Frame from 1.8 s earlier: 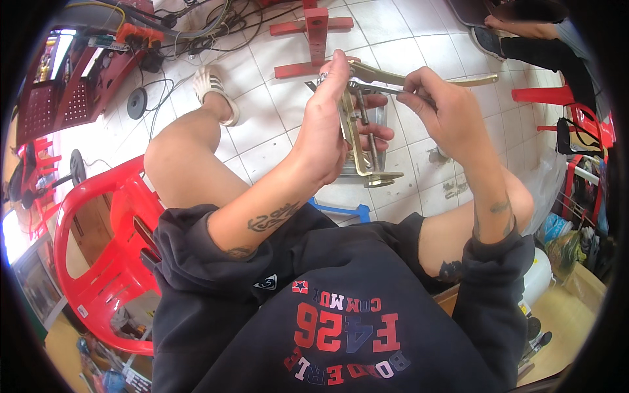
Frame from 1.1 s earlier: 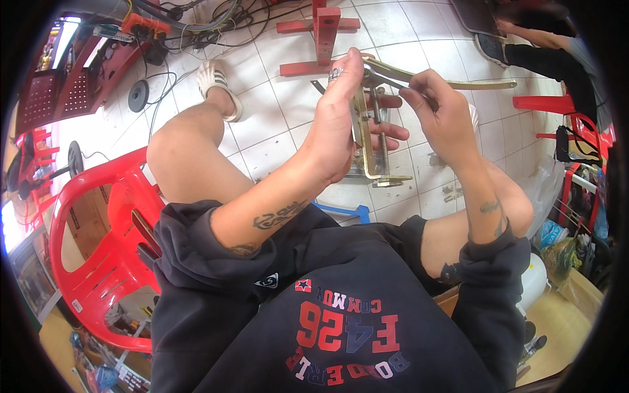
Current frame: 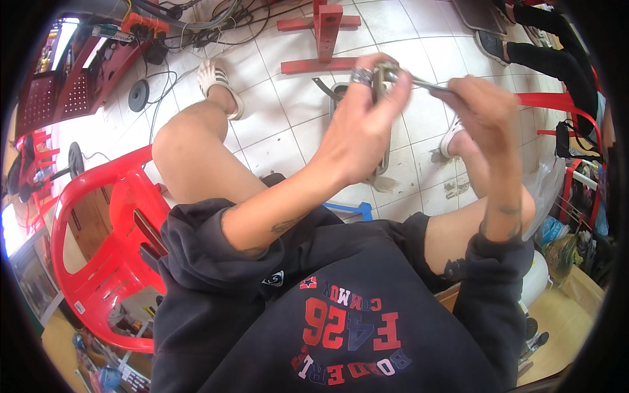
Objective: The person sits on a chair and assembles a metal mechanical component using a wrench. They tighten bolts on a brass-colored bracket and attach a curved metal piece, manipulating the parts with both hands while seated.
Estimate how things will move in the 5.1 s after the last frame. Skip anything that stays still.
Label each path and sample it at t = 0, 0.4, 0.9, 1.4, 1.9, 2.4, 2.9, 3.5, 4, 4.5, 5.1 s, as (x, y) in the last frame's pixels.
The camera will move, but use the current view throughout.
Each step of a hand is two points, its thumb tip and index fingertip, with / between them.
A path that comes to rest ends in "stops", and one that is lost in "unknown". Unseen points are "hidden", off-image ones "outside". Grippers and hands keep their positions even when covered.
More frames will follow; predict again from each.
brass-colored metal bracket assembly with curved arm: (382, 84) (376, 145) (395, 117) (399, 128) (377, 141) (370, 141) (378, 147) (374, 139) stops
silver combination wrench: (432, 87) (435, 102) (452, 106) (457, 106) (432, 96) (479, 110) (409, 109) (417, 109) (406, 103) (417, 101) (413, 99)
left hand: (403, 75)/(392, 74) (398, 82)/(395, 94) (431, 114)/(402, 101) (423, 147)/(408, 111) (399, 108)/(388, 71) (390, 105)/(382, 71) (395, 113)/(388, 73) (375, 66)/(395, 82) (374, 61)/(390, 74) (374, 57)/(395, 76) (366, 54)/(388, 74)
right hand: (435, 95)/(453, 96) (446, 112)/(455, 102) (458, 108)/(463, 96) (469, 102)/(461, 95) (453, 91)/(440, 98) (496, 89)/(481, 87) (409, 122)/(401, 105) (419, 117)/(417, 104) (413, 111)/(413, 99) (422, 105)/(425, 97) (418, 105)/(422, 97)

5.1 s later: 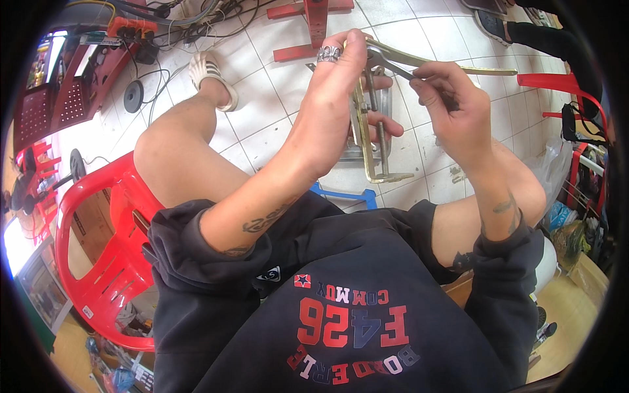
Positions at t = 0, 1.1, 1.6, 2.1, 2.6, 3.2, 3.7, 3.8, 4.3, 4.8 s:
brass-colored metal bracket assembly with curved arm: (362, 120) (373, 137) (362, 105) (355, 106) (362, 111) (380, 146) (380, 125) (383, 130) (378, 145) (370, 156)
silver combination wrench: (409, 77) (441, 85) (417, 76) (416, 74) (417, 74) (440, 88) (440, 67) (429, 64) (439, 69) (418, 79)
left hand: (346, 27)/(378, 50) (396, 59)/(385, 71) (340, 15)/(376, 41) (324, 11)/(378, 47) (333, 20)/(382, 49) (396, 68)/(390, 83) (384, 43)/(404, 60) (398, 55)/(409, 71) (410, 75)/(420, 86) (419, 91)/(422, 94)
right hand: (416, 83)/(419, 73) (444, 88)/(467, 89) (427, 83)/(434, 82) (426, 84)/(431, 80) (427, 82)/(433, 79) (450, 86)/(460, 82) (449, 85)/(440, 65) (431, 85)/(430, 69) (417, 101)/(426, 80) (407, 105)/(415, 101)

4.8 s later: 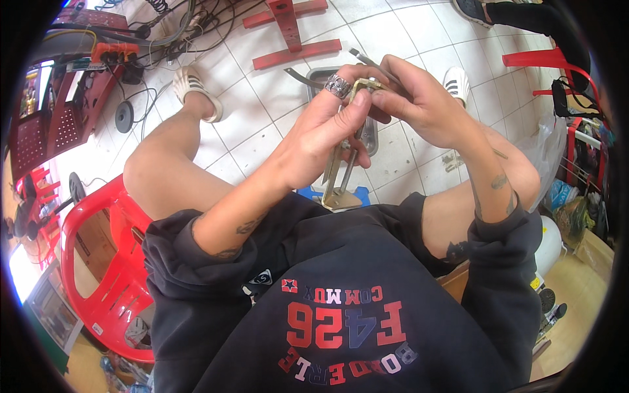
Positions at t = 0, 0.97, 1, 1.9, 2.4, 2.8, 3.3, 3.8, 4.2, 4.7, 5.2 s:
brass-colored metal bracket assembly with curved arm: (336, 155) (326, 124) (328, 123) (336, 132) (318, 117) (323, 124) (326, 124) (323, 119) (325, 122) (329, 133) (339, 154)
silver combination wrench: (381, 71) (378, 68) (379, 68) (383, 72) (360, 62) (382, 56) (377, 67) (349, 76) (377, 65) (391, 69) (387, 80)
left hand: (368, 84)/(384, 85) (338, 95)/(339, 45) (342, 94)/(340, 44) (354, 103)/(350, 58) (320, 83)/(326, 37) (330, 91)/(331, 38) (336, 95)/(337, 50) (328, 88)/(334, 43) (330, 91)/(334, 43) (348, 98)/(341, 49) (360, 109)/(351, 65)
right hand: (371, 99)/(382, 94) (402, 78)/(396, 62) (403, 78)/(397, 61) (400, 79)/(401, 67) (370, 80)/(375, 70) (398, 64)/(400, 53) (386, 71)/(396, 66) (358, 89)/(364, 89) (393, 76)/(402, 69) (409, 74)/(420, 64) (403, 88)/(416, 81)

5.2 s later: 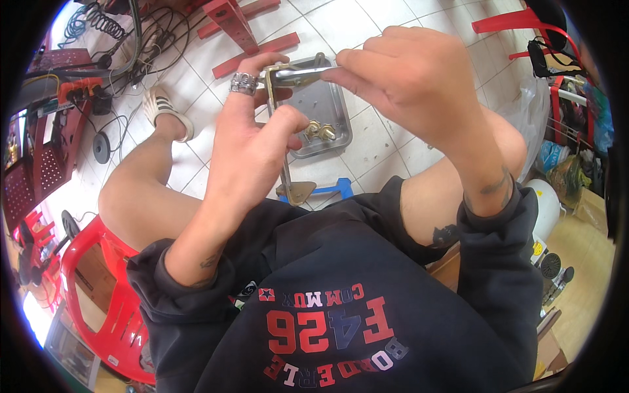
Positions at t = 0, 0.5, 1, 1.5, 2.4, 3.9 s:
brass-colored metal bracket assembly with curved arm: (283, 162) (261, 134) (258, 140) (295, 166) (254, 125) (255, 131)
silver combination wrench: (322, 71) (305, 63) (308, 65) (348, 79) (319, 49) (316, 57)
left hand: (294, 111)/(283, 63) (262, 103)/(263, 51) (256, 112)/(265, 56) (310, 127)/(304, 89) (232, 93)/(259, 46) (188, 60)/(270, 50)
right hand: (343, 75)/(356, 65) (317, 65)/(334, 59) (319, 64)/(349, 55) (334, 83)/(365, 54) (341, 56)/(362, 48) (333, 58)/(362, 52)

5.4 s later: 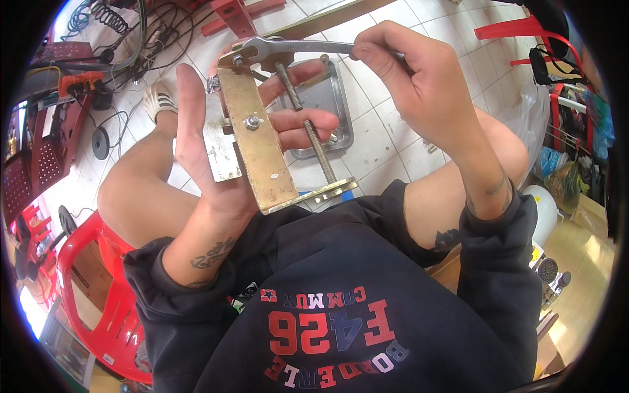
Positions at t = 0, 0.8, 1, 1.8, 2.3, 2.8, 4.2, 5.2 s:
brass-colored metal bracket assembly with curved arm: (255, 128) (259, 134) (280, 139) (248, 116) (264, 123) (284, 137) (260, 126) (241, 124)
silver combination wrench: (319, 46) (320, 58) (350, 48) (352, 33) (259, 62) (291, 70) (362, 36) (315, 55)
left hand: (175, 69)/(282, 43) (190, 67)/(296, 50) (230, 52)/(299, 59) (185, 51)/(282, 42) (219, 74)/(285, 56) (282, 94)/(281, 44) (223, 70)/(298, 60) (178, 63)/(281, 48)
right hand: (362, 52)/(362, 49) (354, 59)/(357, 49) (370, 46)/(388, 31) (410, 33)/(394, 27) (338, 63)/(325, 66) (302, 101)/(313, 84) (410, 2)/(377, 20) (364, 43)/(353, 55)

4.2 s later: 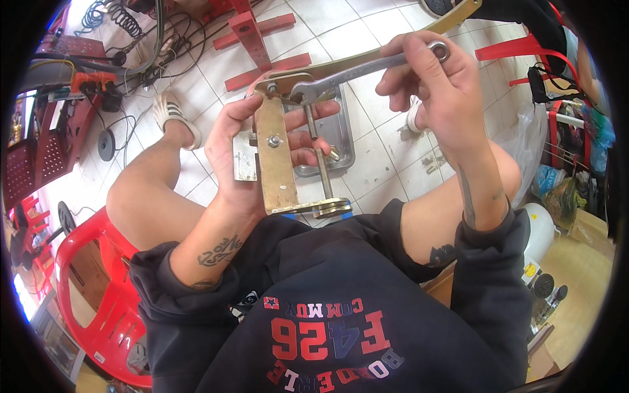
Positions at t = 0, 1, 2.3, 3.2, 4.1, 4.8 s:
brass-colored metal bracket assembly with curved arm: (273, 143) (257, 140) (291, 157) (253, 139) (296, 166) (264, 140)
silver combination wrench: (369, 68) (325, 82) (352, 83) (333, 73) (347, 104) (334, 76)
left hand: (244, 90)/(309, 85) (203, 79)/(296, 74) (260, 83)/(316, 102) (206, 77)/(296, 76) (278, 94)/(319, 114) (217, 77)/(304, 80)
right hand: (411, 38)/(382, 53) (369, 74)/(359, 83) (378, 71)/(379, 61) (373, 74)/(369, 63) (377, 88)/(366, 75) (373, 72)/(362, 61)

